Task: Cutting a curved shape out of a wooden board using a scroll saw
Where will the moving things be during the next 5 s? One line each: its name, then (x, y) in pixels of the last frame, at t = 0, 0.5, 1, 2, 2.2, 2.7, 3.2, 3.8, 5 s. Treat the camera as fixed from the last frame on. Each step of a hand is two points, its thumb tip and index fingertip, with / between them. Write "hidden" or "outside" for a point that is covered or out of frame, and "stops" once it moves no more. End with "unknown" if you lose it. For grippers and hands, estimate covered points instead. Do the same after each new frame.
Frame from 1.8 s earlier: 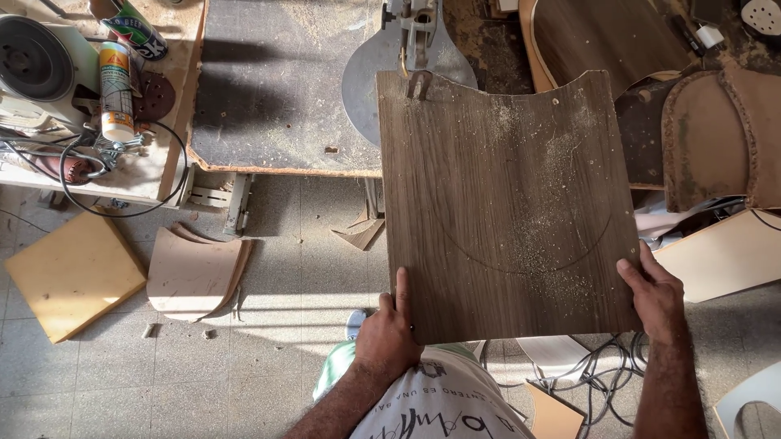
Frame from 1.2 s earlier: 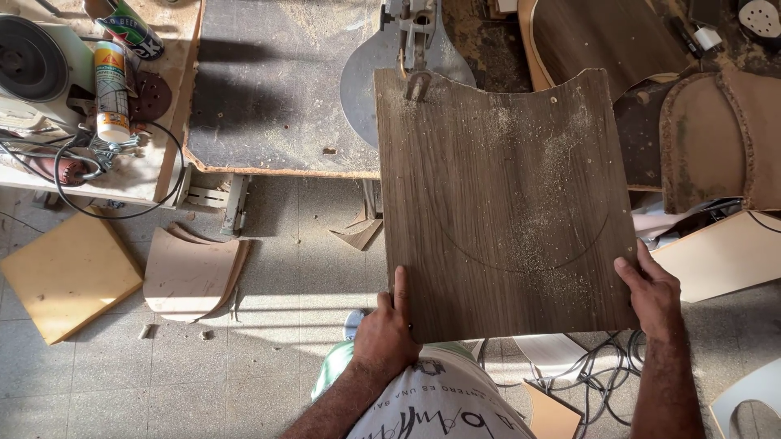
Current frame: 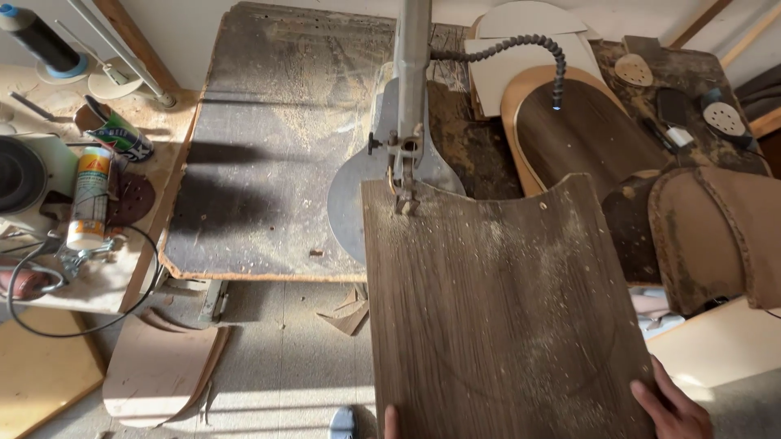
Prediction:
dark wood-grain board with a curved cutout: (498, 320) (506, 329) (513, 338) (522, 325) (519, 324) (514, 313) (520, 327) (516, 304) (514, 296)

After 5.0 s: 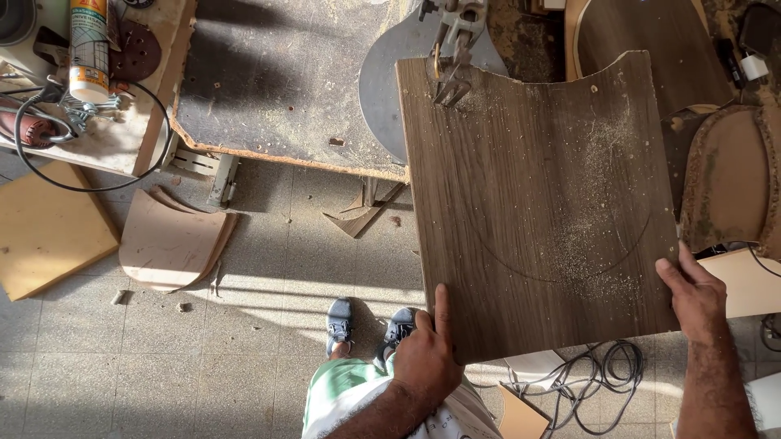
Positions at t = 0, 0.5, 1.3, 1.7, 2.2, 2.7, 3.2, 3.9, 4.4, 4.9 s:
dark wood-grain board with a curved cutout: (539, 209) (539, 204) (537, 199) (534, 209) (530, 245) (521, 285) (436, 275) (363, 301) (317, 317) (322, 306)
left hand: (452, 350)/(439, 289) (452, 346)/(439, 286) (453, 344)/(440, 282) (452, 354)/(436, 292) (441, 422)/(424, 356) (418, 414)/(398, 344) (311, 338)/(308, 368) unknown
right hand: (661, 264)/(681, 246) (662, 258)/(682, 242) (660, 252)/(681, 235) (656, 261)/(679, 242) (657, 300)/(678, 281) (641, 359)/(666, 335) (541, 364)/(541, 350) (453, 346)/(460, 334) (468, 160)/(494, 136) (468, 159)/(491, 139)

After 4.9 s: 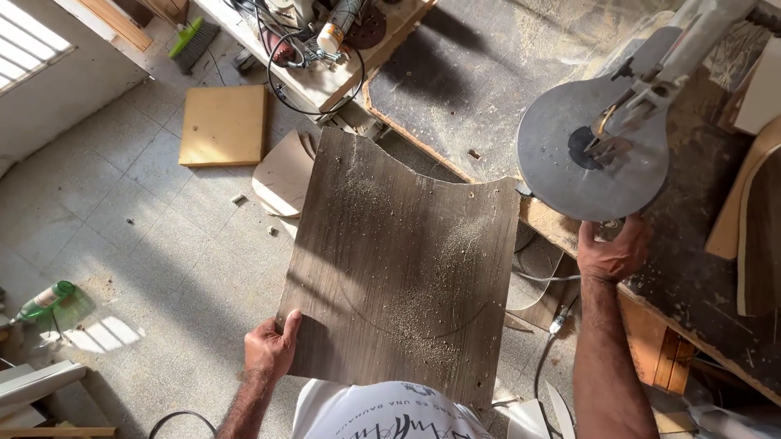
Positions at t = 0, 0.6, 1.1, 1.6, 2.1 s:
dark wood-grain board with a curved cutout: (400, 274) (382, 292) (372, 300) (371, 287) (375, 258)
left hand: (297, 314)/(282, 343) (281, 341)/(263, 374) (273, 347)/(251, 381) (276, 340)/(259, 373) (284, 311)/(274, 342)
right hand: (595, 219)/(629, 211) (587, 212)/(622, 215) (581, 208)/(634, 209) (589, 204)/(634, 211) (479, 351)/(478, 350)

